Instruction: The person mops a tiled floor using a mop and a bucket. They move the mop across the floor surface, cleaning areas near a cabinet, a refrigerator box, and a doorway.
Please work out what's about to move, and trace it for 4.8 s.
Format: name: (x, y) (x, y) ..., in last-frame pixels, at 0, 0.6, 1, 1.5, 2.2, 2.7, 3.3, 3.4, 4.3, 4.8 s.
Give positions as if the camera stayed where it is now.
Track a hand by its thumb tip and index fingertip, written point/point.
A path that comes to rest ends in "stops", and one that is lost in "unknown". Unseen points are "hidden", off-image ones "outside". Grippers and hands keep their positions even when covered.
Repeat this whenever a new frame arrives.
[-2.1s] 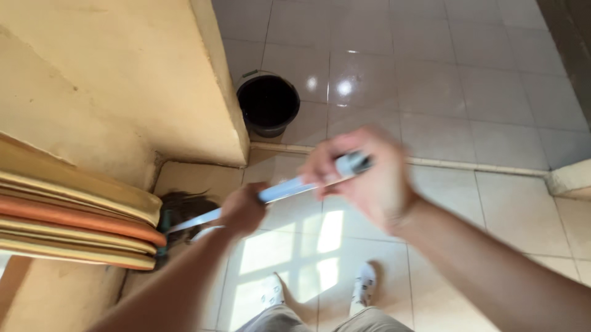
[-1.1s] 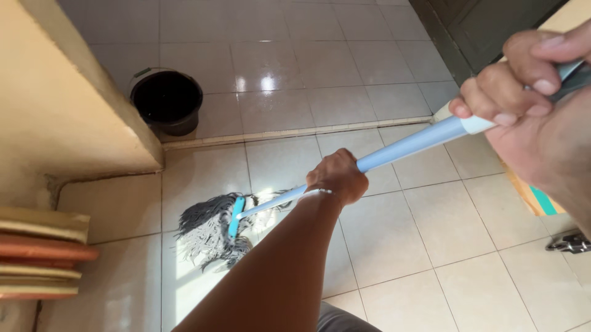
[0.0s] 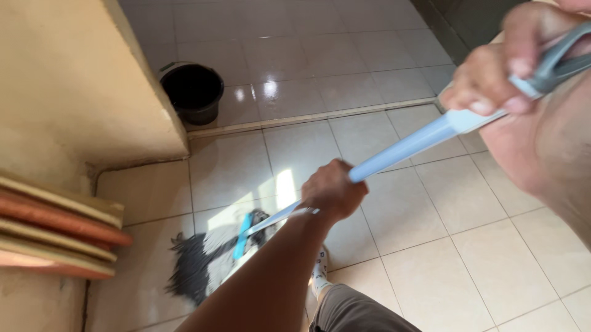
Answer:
string mop with pale blue handle: (362, 172) (218, 294) (322, 287) (483, 198) (418, 313) outside (391, 171) (392, 151) (523, 97) (457, 84)
left hand: (359, 185)/(352, 182) (206, 298)/(214, 286) (300, 292)/(310, 288) (456, 203)/(446, 195) (363, 303)/(370, 293) outside/(589, 193) (351, 189)/(355, 192) (353, 171)/(356, 172) (486, 122)/(488, 124) (414, 112)/(418, 115)
right hand: (552, 3)/(531, 76) (267, 223)/(275, 258) (414, 230)/(436, 262) outside (581, 299)/outside outside (479, 138)/(482, 155) (476, 112)/(487, 128) outside (535, 33)/(543, 52)

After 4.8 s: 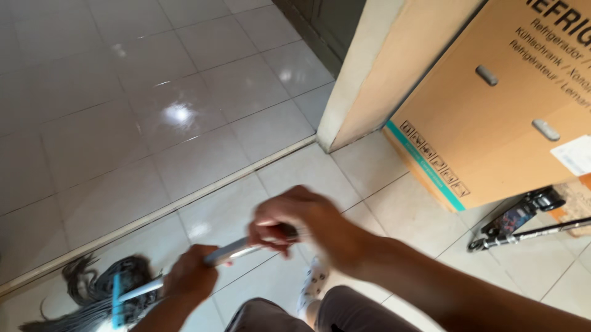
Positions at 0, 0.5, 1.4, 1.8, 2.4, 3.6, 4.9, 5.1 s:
string mop with pale blue handle: (220, 255) (464, 123) outside outside (588, 249) outside outside outside
left hand: (211, 261)/(225, 256) (430, 150)/(445, 155) outside outside (503, 253)/(515, 261) (398, 318)/(395, 319) outside outside
right hand: (268, 207)/(290, 242) outside outside outside outside outside outside outside

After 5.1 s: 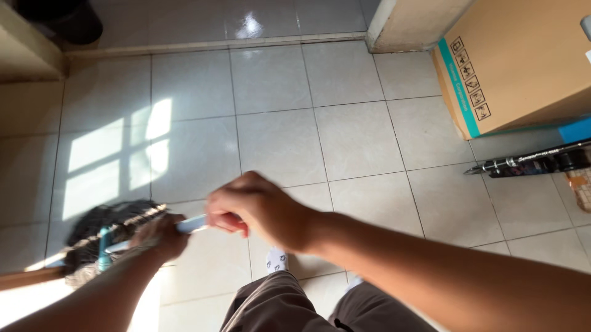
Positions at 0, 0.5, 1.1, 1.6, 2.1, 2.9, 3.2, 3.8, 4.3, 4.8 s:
string mop with pale blue handle: (187, 226) (365, 273) outside outside outside outside outside outside outside outside
left hand: (191, 230)/(188, 227) (359, 256)/(356, 253) (370, 301)/(364, 289) outside outside/(451, 327) outside outside outside outside outside
right hand: (220, 199)/(249, 222) outside unknown

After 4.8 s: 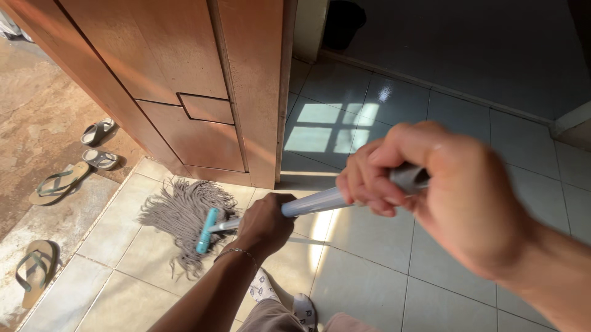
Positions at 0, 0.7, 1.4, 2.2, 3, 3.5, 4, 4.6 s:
string mop with pale blue handle: (295, 207) (199, 185) (116, 164) (22, 167) (53, 175) outside outside (73, 144)
left hand: (289, 210)/(296, 203) (211, 192)/(227, 174) (156, 177)/(172, 174) (93, 188)/(116, 185) (127, 181)/(137, 183) outside outside (145, 158)/(147, 154)
right hand: (395, 158)/(413, 202) (222, 146)/(236, 191) (87, 126)/(84, 167) outside outside outside outside outside

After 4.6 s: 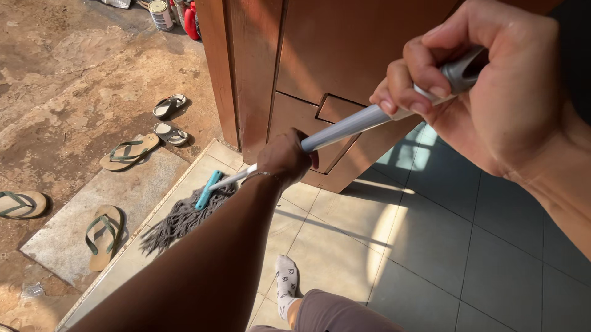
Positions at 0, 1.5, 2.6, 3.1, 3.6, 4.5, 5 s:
string mop with pale blue handle: (314, 142) (428, 227) outside outside outside outside outside
left hand: (312, 157)/(311, 152) (402, 219)/(398, 222) outside outside (416, 315)/(428, 317) outside outside
right hand: (444, 40)/(466, 89) outside outside outside outside outside outside

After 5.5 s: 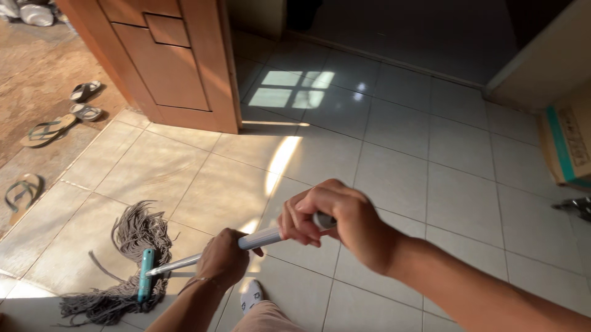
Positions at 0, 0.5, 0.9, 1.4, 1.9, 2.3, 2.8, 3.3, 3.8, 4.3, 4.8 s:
string mop with pale blue handle: (251, 241) (396, 258) outside outside hidden hidden hidden hidden hidden outside hidden
left hand: (239, 247)/(261, 251) (374, 244)/(382, 247) outside outside outside outside outside outside unknown
right hand: (307, 198)/(326, 236) outside outside unknown

